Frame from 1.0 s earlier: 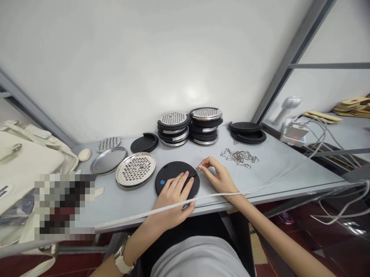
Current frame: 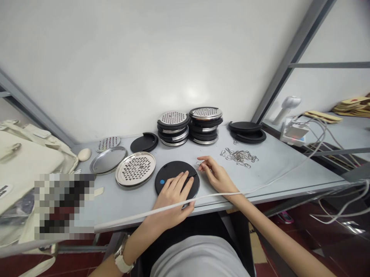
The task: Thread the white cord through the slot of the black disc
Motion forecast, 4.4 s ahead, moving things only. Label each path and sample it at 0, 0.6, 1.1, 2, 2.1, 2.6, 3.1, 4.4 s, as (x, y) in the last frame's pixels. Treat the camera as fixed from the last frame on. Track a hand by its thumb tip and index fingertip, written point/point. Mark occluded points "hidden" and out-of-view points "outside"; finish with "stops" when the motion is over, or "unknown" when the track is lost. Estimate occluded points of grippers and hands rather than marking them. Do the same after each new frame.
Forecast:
small metal hook clip: (200, 163) (197, 169) (197, 171) (198, 168) (196, 168) (197, 171) stops
right hand: (204, 165)/(197, 161) (198, 170)/(194, 171) (198, 175)/(195, 173) (198, 169)/(195, 169) (196, 170)/(194, 169) (197, 175)/(197, 173) stops

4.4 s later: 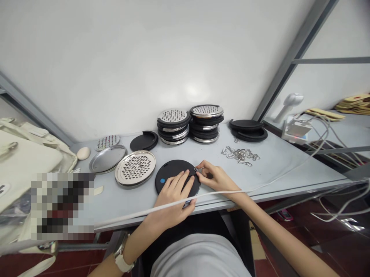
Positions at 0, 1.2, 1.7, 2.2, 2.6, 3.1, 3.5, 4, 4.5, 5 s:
right hand: (197, 174)/(197, 172) (197, 173)/(197, 171) (197, 174)/(196, 171) (197, 174)/(197, 171) (197, 174)/(197, 171) (199, 174)/(199, 173) (203, 174)/(199, 172) (203, 174)/(198, 171) (202, 165)/(199, 164) (198, 169)/(196, 172)

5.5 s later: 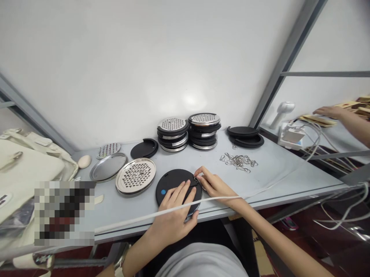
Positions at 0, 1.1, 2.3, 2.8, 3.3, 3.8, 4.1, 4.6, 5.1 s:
right hand: (198, 176)/(195, 178) (198, 177)/(196, 178) (199, 179)/(197, 180) (199, 179)/(197, 179) (199, 178)/(198, 179) (199, 177)/(197, 178) (198, 179)/(198, 182) (201, 187)/(198, 183) (200, 187)/(200, 184)

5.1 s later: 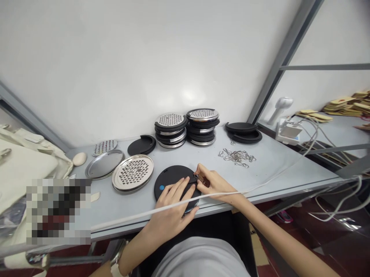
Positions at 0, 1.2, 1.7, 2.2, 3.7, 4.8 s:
right hand: (199, 183)/(199, 180) (198, 183)/(198, 177) (199, 183)/(198, 178) (198, 183)/(199, 178) (200, 177)/(196, 176) (198, 175)/(195, 174)

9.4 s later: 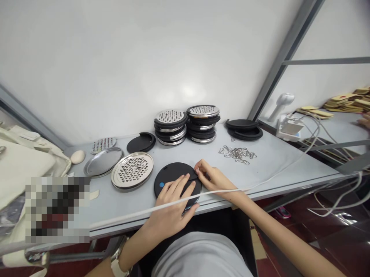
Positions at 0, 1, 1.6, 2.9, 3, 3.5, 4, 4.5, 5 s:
right hand: (198, 172)/(195, 172) (200, 176)/(196, 173) (199, 180)/(195, 173) stops

